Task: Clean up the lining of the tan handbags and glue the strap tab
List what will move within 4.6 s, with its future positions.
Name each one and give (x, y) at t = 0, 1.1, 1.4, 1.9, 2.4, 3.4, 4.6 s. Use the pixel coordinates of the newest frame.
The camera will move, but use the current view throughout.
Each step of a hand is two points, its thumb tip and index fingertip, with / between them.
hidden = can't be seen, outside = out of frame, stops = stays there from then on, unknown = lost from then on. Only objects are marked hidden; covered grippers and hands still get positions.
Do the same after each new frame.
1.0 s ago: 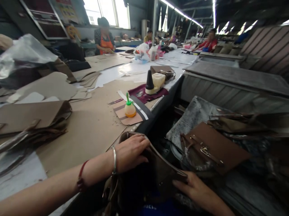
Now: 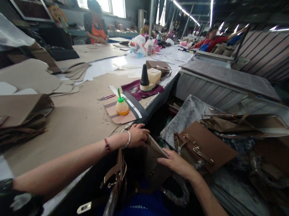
tan handbag with olive-brown lining: (138, 168) (147, 161) (147, 161) (146, 161) stops
left hand: (145, 146)/(143, 146) (155, 141)/(155, 140) (156, 141)/(155, 140) (154, 139)/(154, 139) (154, 139)/(153, 140) (145, 137)/(144, 136) (145, 134)/(144, 134)
right hand: (158, 159)/(154, 155) (165, 154)/(160, 155) (166, 154)/(160, 153) (162, 150)/(161, 153) (155, 145)/(155, 147) (157, 146)/(157, 150) (150, 137)/(150, 141)

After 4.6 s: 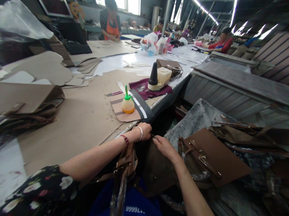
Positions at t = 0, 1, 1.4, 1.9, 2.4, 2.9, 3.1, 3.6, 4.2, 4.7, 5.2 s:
tan handbag with olive-brown lining: (145, 165) (159, 168) (159, 162) (140, 182) (130, 182) (145, 185) (149, 182) (148, 172) (146, 170) (141, 162) (141, 160)
left hand: (149, 135)/(148, 135) (146, 165)/(147, 155) (149, 130)/(150, 130) (151, 153)/(152, 153) (138, 154)/(139, 154) (147, 154)/(149, 154) (153, 154)/(154, 153) (149, 144)/(149, 145) (151, 147)/(150, 146) (147, 144)/(145, 143) (146, 142)/(147, 140)
right hand: (154, 139)/(153, 143) (168, 139)/(165, 144) (180, 142)/(177, 147) (164, 177)/(167, 171) (156, 157)/(157, 159) (169, 187)/(169, 187) (164, 169)/(172, 166) (159, 165)/(157, 167) (158, 156)/(156, 155) (156, 145)/(155, 149) (155, 140)/(157, 143)

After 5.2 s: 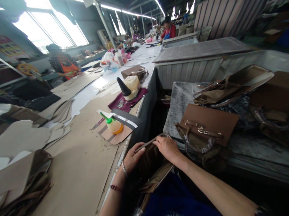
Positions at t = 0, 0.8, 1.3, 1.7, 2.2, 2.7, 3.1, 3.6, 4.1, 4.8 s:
left hand: (146, 149)/(147, 146) (145, 147)/(146, 146) (145, 147)/(146, 147) (146, 147)/(146, 148) (146, 148)/(147, 147) (146, 149)/(147, 147) (146, 147)/(147, 144) (155, 143)/(152, 146) (154, 146)/(151, 150) (152, 148)/(151, 151)
right hand: (154, 142)/(157, 143) (155, 142)/(157, 144) (154, 141)/(156, 142) (154, 141)/(156, 142) (154, 141)/(156, 142) (153, 141)/(153, 141) (152, 140)/(153, 139) (152, 140)/(154, 139) (163, 139)/(162, 139) (158, 138)/(157, 138)

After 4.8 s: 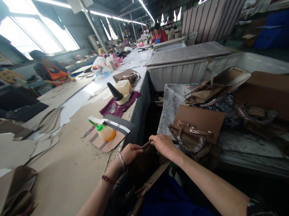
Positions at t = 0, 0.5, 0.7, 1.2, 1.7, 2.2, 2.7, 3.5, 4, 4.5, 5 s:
tan handbag with olive-brown lining: (145, 170) (145, 170) (147, 169) (156, 175) (167, 193) (158, 190) (151, 189) (153, 188) (157, 183) (154, 184) (158, 183)
left hand: (145, 152)/(145, 155) (148, 153)/(150, 149) (151, 148)/(156, 143) (144, 149)/(150, 144) (142, 176)/(153, 168) (141, 169)/(149, 161) (138, 170)/(146, 163) (143, 170)/(148, 166) (140, 160)/(147, 154) (136, 157)/(143, 154) (141, 153)/(145, 154)
right hand: (151, 142)/(150, 142) (151, 143)/(150, 143) (153, 145)/(151, 140) (170, 149)/(161, 147) (175, 147)/(170, 152) (154, 153)/(152, 149) (145, 152)/(147, 152) (145, 152)/(147, 151) (161, 150)/(159, 146) (159, 153)/(163, 155) (160, 153)/(162, 153)

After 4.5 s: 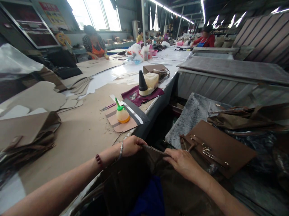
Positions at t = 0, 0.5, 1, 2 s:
tan handbag with olive-brown lining: (151, 182) (154, 183) (159, 182) (157, 180)
left hand: (143, 149)/(150, 150) (149, 148)/(151, 150) (150, 147)/(154, 148) (152, 148)/(156, 150)
right hand: (165, 157)/(169, 161) (167, 157)/(168, 158) (166, 154)/(168, 156) (161, 151)/(163, 153)

